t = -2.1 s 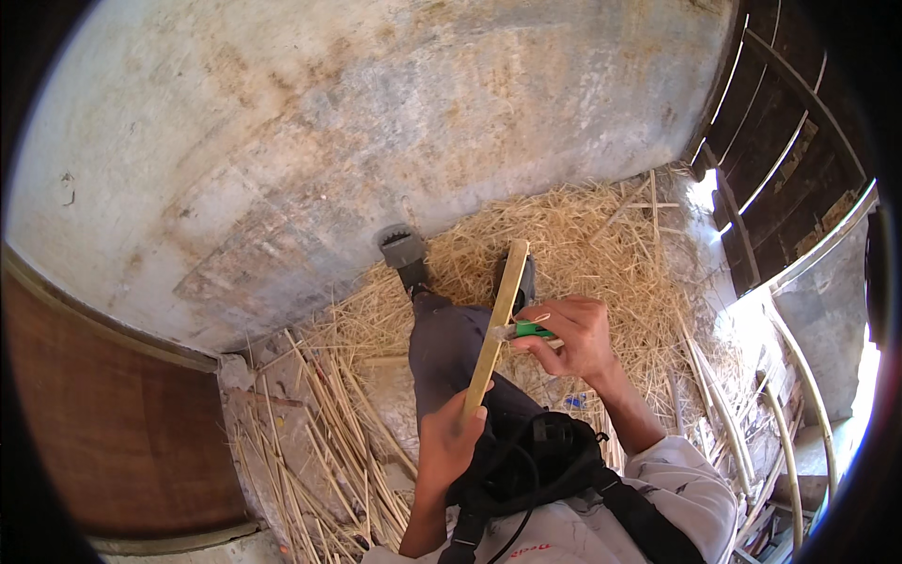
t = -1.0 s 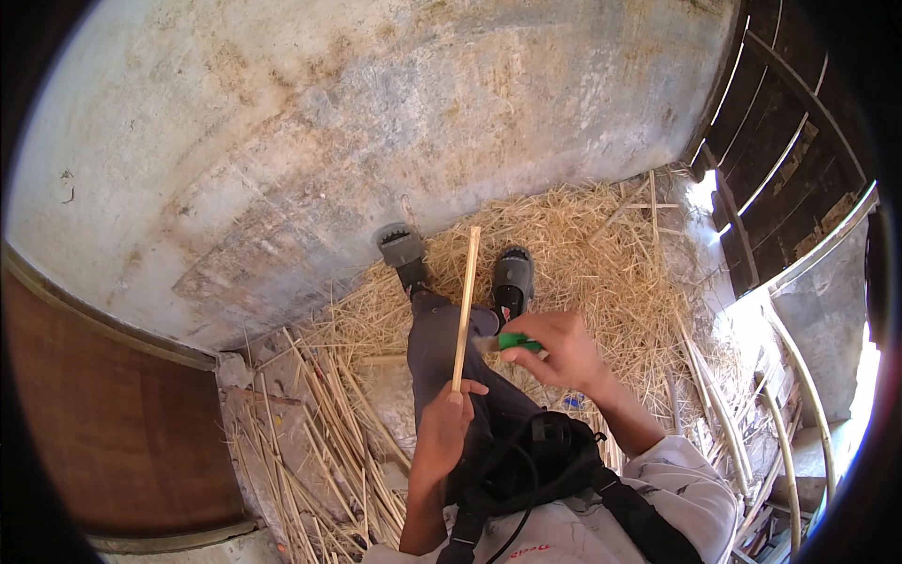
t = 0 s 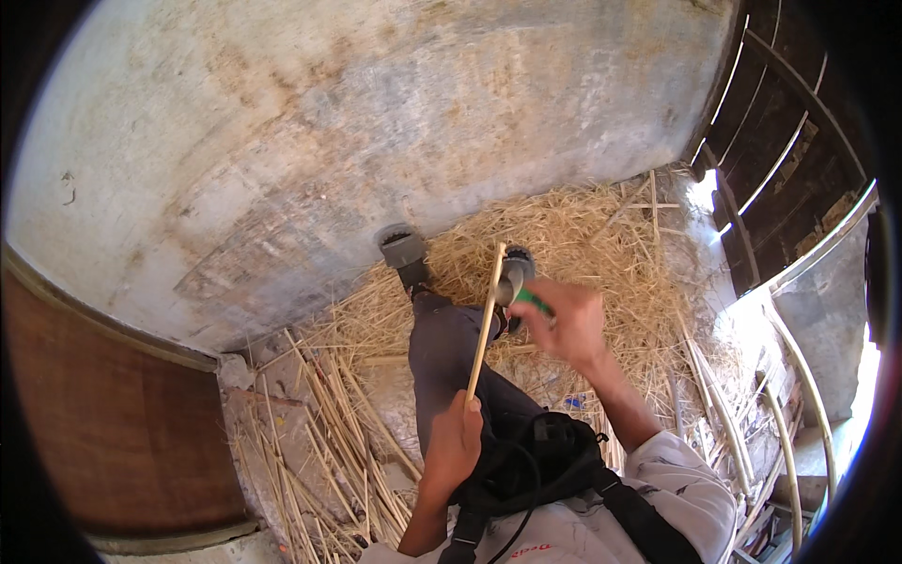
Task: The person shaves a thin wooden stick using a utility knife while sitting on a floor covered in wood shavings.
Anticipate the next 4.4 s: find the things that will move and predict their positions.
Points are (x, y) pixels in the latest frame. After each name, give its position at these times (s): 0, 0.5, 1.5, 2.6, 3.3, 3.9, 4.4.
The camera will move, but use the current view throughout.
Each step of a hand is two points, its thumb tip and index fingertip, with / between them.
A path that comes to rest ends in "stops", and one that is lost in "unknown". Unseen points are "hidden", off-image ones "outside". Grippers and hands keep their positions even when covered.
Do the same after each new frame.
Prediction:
flat wooden stick: (483, 336) (469, 328) (470, 320) (484, 330) (497, 340) stops
green utility knife: (527, 296) (512, 325) (493, 355) (532, 318) (546, 285) (549, 281) (551, 279)
left hand: (475, 401)/(474, 413) (464, 397)/(472, 388) (470, 393)/(463, 376) (480, 400)/(470, 379) (488, 408)/(476, 387) (489, 413)/(487, 396) (485, 413)/(491, 393)
right hand: (509, 313)/(521, 296) (501, 340)/(510, 320) (485, 370)/(494, 345) (518, 334)/(525, 312) (531, 300)/(540, 280) (535, 292)/(546, 274) (541, 287)/(535, 283)

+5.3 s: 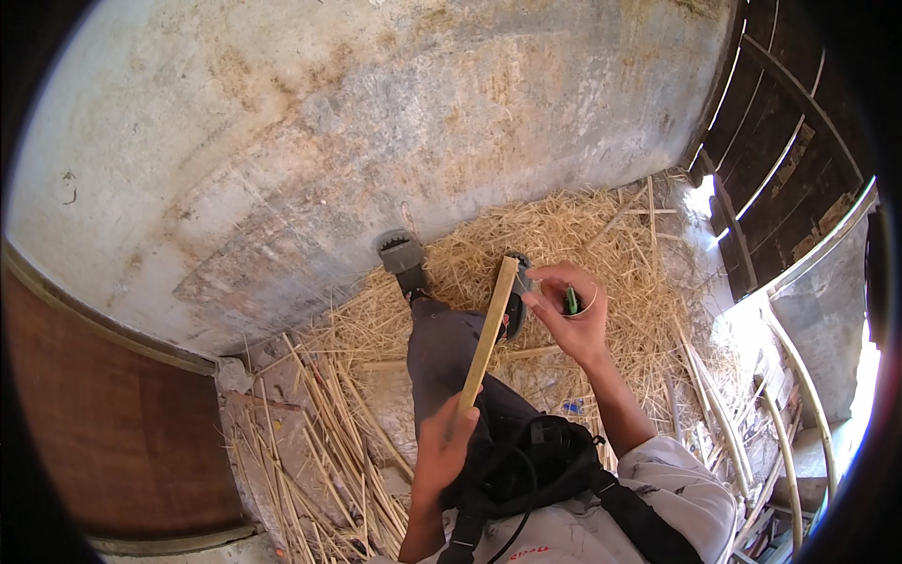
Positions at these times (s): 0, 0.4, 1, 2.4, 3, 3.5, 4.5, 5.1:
flat wooden stick: (486, 343) (499, 351) (504, 347) (480, 329) (499, 333) (499, 340) (477, 295) (477, 299)
green utility knife: (571, 299) (580, 284) (586, 287) (590, 277) (545, 315) (555, 292) (485, 363) (488, 351)
left hand: (473, 410)/(476, 388) (479, 416)/(481, 400) (480, 411)/(491, 413) (459, 397)/(486, 391) (470, 397)/(499, 393) (487, 420)/(493, 422) (465, 398)/(465, 408) (464, 400)/(461, 411)
right hand: (526, 297)/(532, 279) (536, 280)/(539, 277) (542, 280)/(542, 281) (559, 264)/(547, 262) (505, 325)/(490, 317) (516, 300)/(507, 309) (487, 377)/(490, 352) (487, 362)/(494, 341)

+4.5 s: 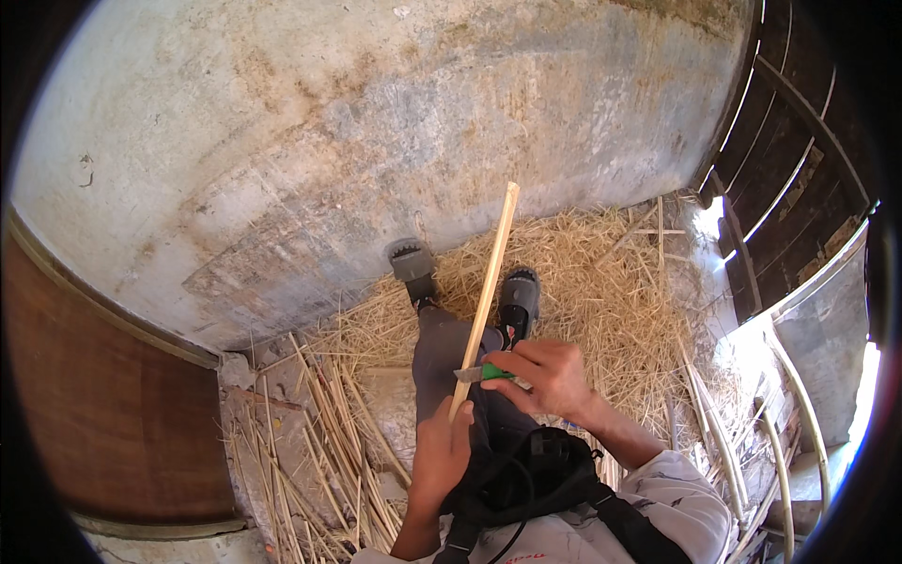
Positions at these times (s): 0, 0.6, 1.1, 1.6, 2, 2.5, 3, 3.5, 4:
flat wooden stick: (485, 306) (484, 309) (484, 315) (484, 339) (485, 355) (505, 349) (510, 353) (465, 335) (477, 336)
green utility knife: (489, 372) (492, 360) (497, 352) (524, 312) (542, 279) (555, 285) (564, 295) (590, 289) (616, 302)
left hand: (468, 405)/(467, 415) (467, 407)/(463, 418) (464, 411)/(461, 419) (468, 426)/(464, 433) (464, 433)/(463, 442) (475, 427)/(474, 432) (477, 426)/(476, 436) (451, 417)/(449, 442) (458, 417)/(455, 442)
right hand: (490, 386)/(494, 362) (491, 371)/(499, 351) (493, 364)/(501, 343) (517, 315)/(524, 302) (533, 284)/(536, 278) (561, 284)/(543, 289) (568, 287)/(552, 282) (589, 313)/(604, 257) (596, 332)/(620, 285)

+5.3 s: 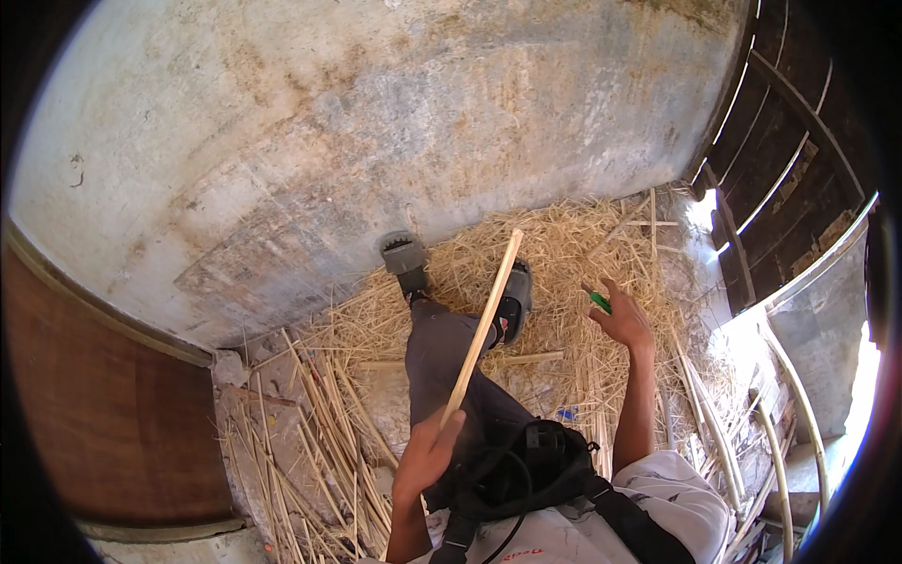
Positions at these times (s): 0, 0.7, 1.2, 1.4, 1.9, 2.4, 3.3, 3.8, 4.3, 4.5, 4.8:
flat wooden stick: (482, 330) (491, 295) (492, 290) (490, 291) (493, 302) (512, 326) (478, 298) (476, 297) (474, 306) stops
green utility knife: (598, 299) (498, 369) (495, 372) (493, 371) (514, 341) (569, 267) (487, 372) (490, 365) (514, 322) stops
left hand: (458, 415)/(458, 422) (455, 390)/(460, 407) (457, 392)/(468, 412) (459, 392)/(465, 413) (461, 400)/(464, 418) (468, 417)/(469, 432) (460, 397)/(453, 402) (459, 396)/(452, 406) (458, 402)/(449, 413) (460, 405)/(449, 414) (459, 410)/(447, 420)
right hand: (588, 312)/(601, 286) (493, 387)/(499, 361) (490, 387)/(497, 363) (490, 384)/(496, 362) (504, 354)/(515, 332) (542, 284)/(555, 271) (480, 389)/(488, 366) (483, 380)/(493, 358) (497, 337)/(511, 318) (501, 333)/(514, 314) (501, 327)/(514, 309)

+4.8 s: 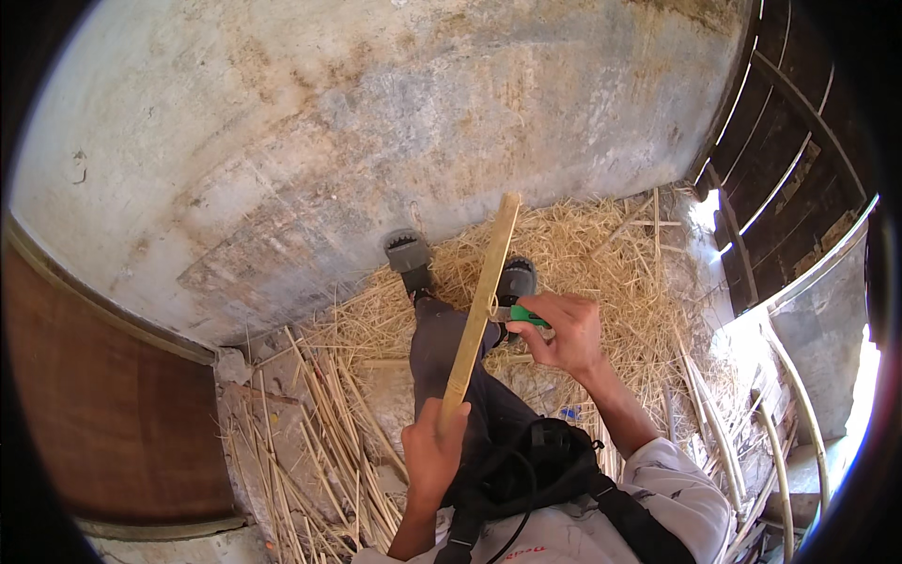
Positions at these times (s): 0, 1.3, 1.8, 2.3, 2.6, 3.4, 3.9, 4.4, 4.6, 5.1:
flat wooden stick: (479, 310) (495, 304) (492, 345) (486, 322) (486, 309) (490, 342) (480, 342) (489, 352) (481, 357) (490, 350)
green utility knife: (521, 314) (507, 354) (552, 270) (520, 325) (492, 368) (544, 265) (527, 319) (530, 315) (524, 313) (531, 307)
left hand: (465, 407)/(453, 417) (472, 403)/(464, 419) (472, 422)/(465, 436) (458, 410)/(460, 436) (458, 399)/(463, 426) (467, 422)/(467, 438) (452, 399)/(473, 435) (415, 429)/(428, 424) outside unknown
right hand: (508, 324)/(521, 307) (497, 369)/(510, 347) (536, 277)/(546, 268) (509, 335)/(518, 318) (488, 379)/(498, 359) (533, 268)/(539, 261) (501, 324)/(489, 314) (499, 319)/(493, 323) (498, 318)/(491, 324) (505, 315)/(497, 322)

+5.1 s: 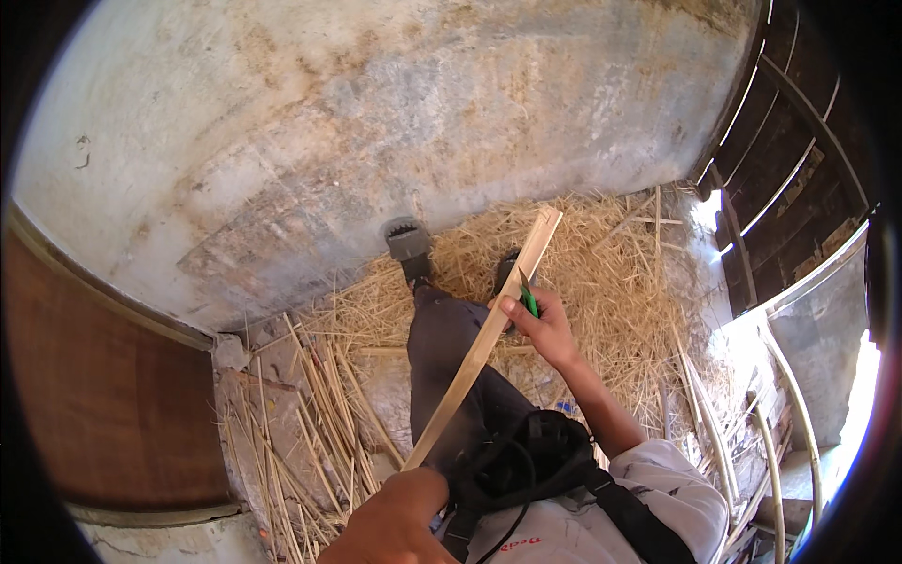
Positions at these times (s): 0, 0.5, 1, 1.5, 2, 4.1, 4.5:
flat wooden stick: (486, 338) (493, 333) (522, 312) (499, 297) (493, 296) (495, 331) (491, 319)
green utility knife: (528, 296) (539, 289) (570, 281) (510, 333) (504, 333) (555, 248) (549, 281)
right hand: (502, 303)/(495, 310) (512, 293)/(504, 306) (541, 279)/(530, 294) (504, 347)/(516, 327) (500, 347)/(512, 328) (548, 253)/(551, 248) (533, 288)/(521, 291)

